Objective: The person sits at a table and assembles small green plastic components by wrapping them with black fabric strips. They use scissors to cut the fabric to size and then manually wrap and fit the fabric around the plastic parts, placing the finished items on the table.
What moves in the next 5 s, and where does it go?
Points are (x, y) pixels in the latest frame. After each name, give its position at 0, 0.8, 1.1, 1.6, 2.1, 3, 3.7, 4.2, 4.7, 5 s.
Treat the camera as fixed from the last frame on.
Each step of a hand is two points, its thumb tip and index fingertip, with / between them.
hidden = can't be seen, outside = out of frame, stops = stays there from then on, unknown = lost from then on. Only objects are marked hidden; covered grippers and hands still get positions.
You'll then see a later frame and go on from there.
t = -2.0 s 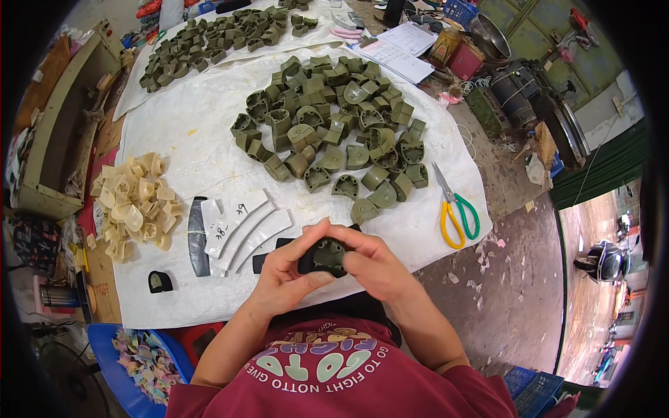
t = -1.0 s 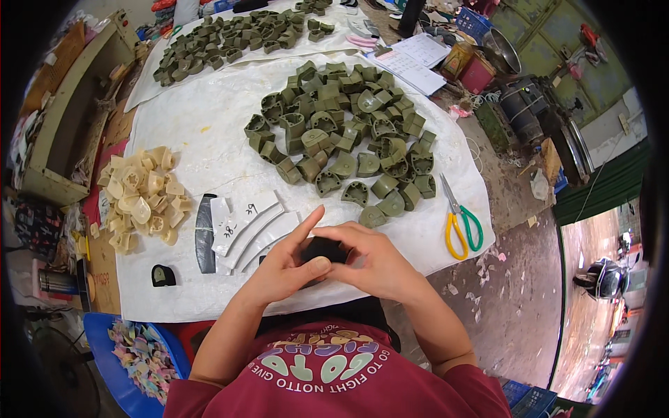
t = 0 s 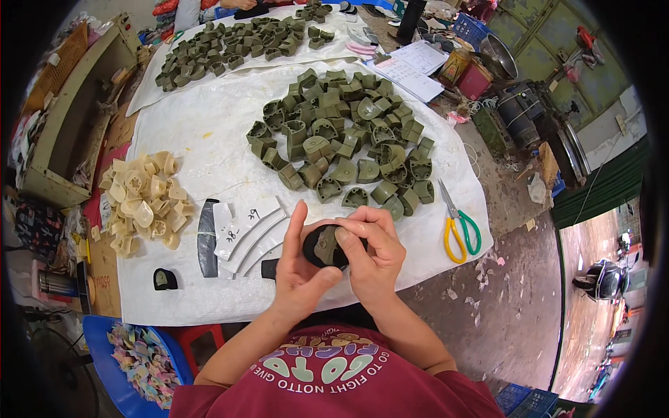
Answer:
green plastic heel wrapped in black fabric: (327, 247) (318, 256) (317, 252) (304, 254) (194, 258) (137, 283) stops
scissors with yellow and green handles: (454, 215) (454, 215) (454, 215) (454, 215) (454, 215) (455, 213) (433, 268) (407, 295) (416, 302) (417, 307)
curved black fabric strip: hidden hidden hidden hidden (280, 268) (326, 249) (328, 257) (365, 284) (379, 294) (379, 298)
left hand: (341, 271)/(301, 205) (269, 230)/(303, 208) (284, 231)/(302, 203) (295, 234)/(292, 197) (203, 251)/(185, 229) (334, 269)/(320, 243) (337, 234)/(338, 235) (377, 275)/(377, 274) (393, 282)/(395, 283) (394, 288)/(396, 288)
right hand: (341, 234)/(339, 224) (310, 286)/(307, 231) (342, 245)/(319, 219) (320, 250)/(307, 221) (304, 263)/(299, 229) (466, 242)/(470, 222) (429, 300)/(435, 264) (403, 337)/(416, 291) (407, 340)/(426, 298) (411, 344)/(426, 305)

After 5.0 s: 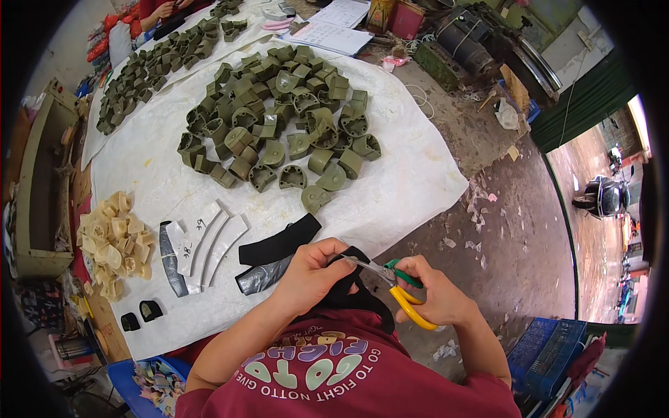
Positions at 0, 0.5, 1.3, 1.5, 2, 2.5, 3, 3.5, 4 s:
scissors with yellow and green handles: (389, 276) (401, 288) (427, 225) (359, 201) (323, 204) (380, 260) (380, 276) (392, 294) (391, 304)
curved black fabric strip: (345, 275) (356, 284) (238, 258) (203, 259) (208, 275) stops
curved black fabric strip: (281, 243) (281, 243) (281, 243) (281, 243) (284, 236) (306, 258) (341, 274) (355, 286) (366, 298)
left hand: (353, 262)/(356, 262) (367, 271)/(369, 273) (246, 259)/(238, 215) (205, 260)/(191, 223) (281, 270)/(260, 226) (320, 241)/(321, 241) (344, 266)/(349, 264) (360, 280)/(361, 280) (365, 289)/(368, 290)
right hand: (392, 318)/(400, 271) (398, 319)/(413, 290) (409, 252)/(427, 236) (355, 234)/(368, 213) (316, 234)/(331, 205) (382, 303)/(392, 253) (383, 322)/(396, 269) (398, 314)/(410, 291) (389, 322)/(404, 302)

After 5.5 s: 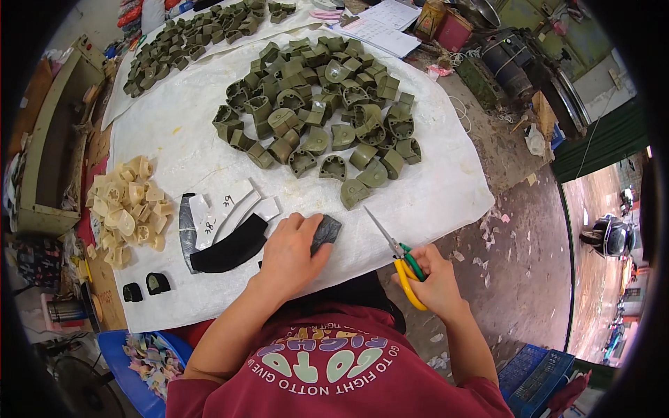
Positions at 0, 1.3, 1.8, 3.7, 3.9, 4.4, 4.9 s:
scissors with yellow and green handles: (398, 252) (390, 267) (413, 278) (425, 313) (417, 285) (389, 278) (401, 287)
curved black fabric strip: (317, 236) (330, 268) (360, 276) (321, 255) (259, 223) (234, 238) (234, 238)
curved black fabric strip: hidden (263, 266) (263, 266) (263, 266) (263, 266) (324, 253) (364, 281)
left hand: (330, 254)/(320, 219) (344, 242)/(350, 238) (374, 262)/(381, 260) (343, 265)/(342, 256) (281, 230)/(272, 197) (331, 252)/(332, 233) (362, 271)/(367, 271)
right hand: (396, 276)/(412, 259) (383, 308)/(402, 267) (399, 322)/(420, 273) (410, 328)/(424, 318) (408, 304)/(424, 291) (386, 309)/(405, 280) (390, 325)/(409, 281)

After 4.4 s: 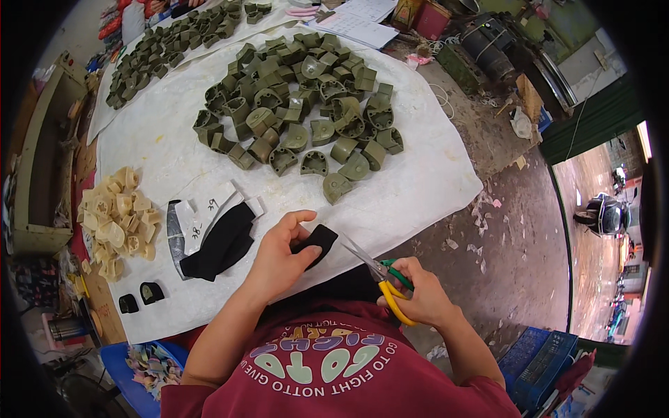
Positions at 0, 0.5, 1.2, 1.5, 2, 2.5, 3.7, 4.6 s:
scissors with yellow and green handles: (378, 271) (386, 279) (401, 297) (399, 305) (399, 327) (456, 171) (438, 152) (438, 152)
curved black fabric strip: (310, 250) (353, 275) (371, 285) (371, 291) (384, 310) (275, 244) (276, 260) (272, 261)
left hand: (318, 248)/(318, 229) (351, 266)/(355, 265) (370, 280)/(370, 282) (374, 286)/(375, 287) (386, 302)/(381, 302) (291, 248)/(281, 226) (272, 251)/(276, 254) (272, 254)/(274, 257)
right hand: (379, 302)/(396, 272) (383, 318)/(400, 272) (400, 314)/(415, 295) (398, 321)/(412, 303) (395, 338)/(407, 325) (448, 194)/(467, 185) (285, 251)/(285, 250) (286, 259)/(279, 250)

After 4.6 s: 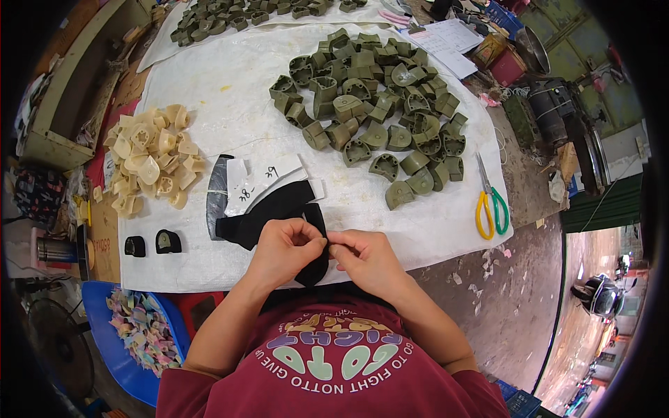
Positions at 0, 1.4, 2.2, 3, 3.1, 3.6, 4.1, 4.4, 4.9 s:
curved black fabric strip: (317, 247) (319, 247) (237, 230) (311, 224) stops
curved black fabric strip: hidden hidden (308, 220) (439, 245) (450, 248) (437, 247) (462, 253) (486, 257) (486, 262)
green plastic heel piece: (399, 194) (399, 194) (399, 194) (399, 194) (401, 195) (364, 203) (402, 221) (423, 231) (360, 187)
left hand: (320, 240)/(321, 244) (318, 242)/(320, 246) (197, 247)/(197, 234) (394, 213)/(396, 189) (397, 207)/(402, 178) (365, 215)/(372, 184) (357, 250)/(393, 221) (411, 234)/(447, 209) (346, 206)/(364, 169)
right hand: (333, 249)/(326, 238) (338, 251)/(329, 238) (326, 229)/(321, 235) (441, 238)/(438, 233) (455, 240)/(452, 235) (439, 249)/(436, 244) (465, 253)/(463, 246) (489, 258)/(487, 251) (490, 262)/(488, 255)

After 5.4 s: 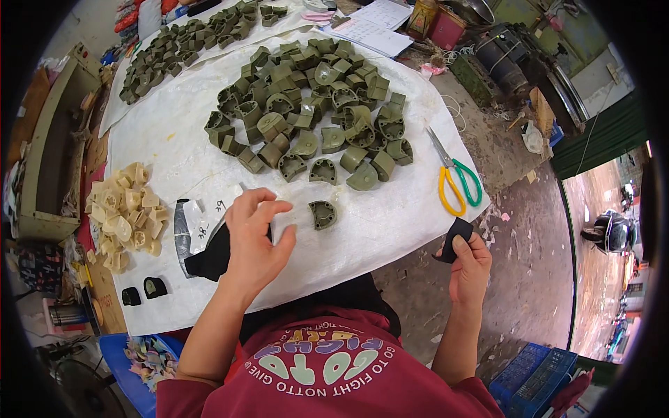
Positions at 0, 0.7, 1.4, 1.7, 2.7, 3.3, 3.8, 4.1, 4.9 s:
curved black fabric strip: (456, 239) (457, 239) (429, 230) (433, 233) (427, 222) (429, 232) (437, 229) (428, 226) (421, 221)
green plastic heel piece: (323, 214) (322, 222) (179, 169) (163, 166) stops
green plastic heel piece: (221, 136) (221, 136) (221, 136) (221, 136) (183, 151) (212, 178) (202, 180) (195, 181) hidden
green plastic heel piece: (232, 146) (232, 146) (232, 146) (232, 146) (232, 146) (232, 146) (211, 145) (173, 164) (164, 146)
left hand: (287, 233)/(285, 204) (314, 238)/(310, 205) (179, 176)/(173, 168) (180, 148)/(172, 151) (189, 163)/(183, 145) (213, 184)/(206, 167) (218, 166)/(207, 137) (162, 181)/(174, 143) (233, 151)/(221, 133)
right hand: (458, 239)/(455, 232) (460, 237)/(458, 235) (431, 227)/(428, 225) (435, 230)/(431, 225) (425, 223)/(423, 217) (429, 234)/(429, 228) (437, 231)/(436, 225) (429, 227)/(427, 221) (421, 225)/(421, 220)

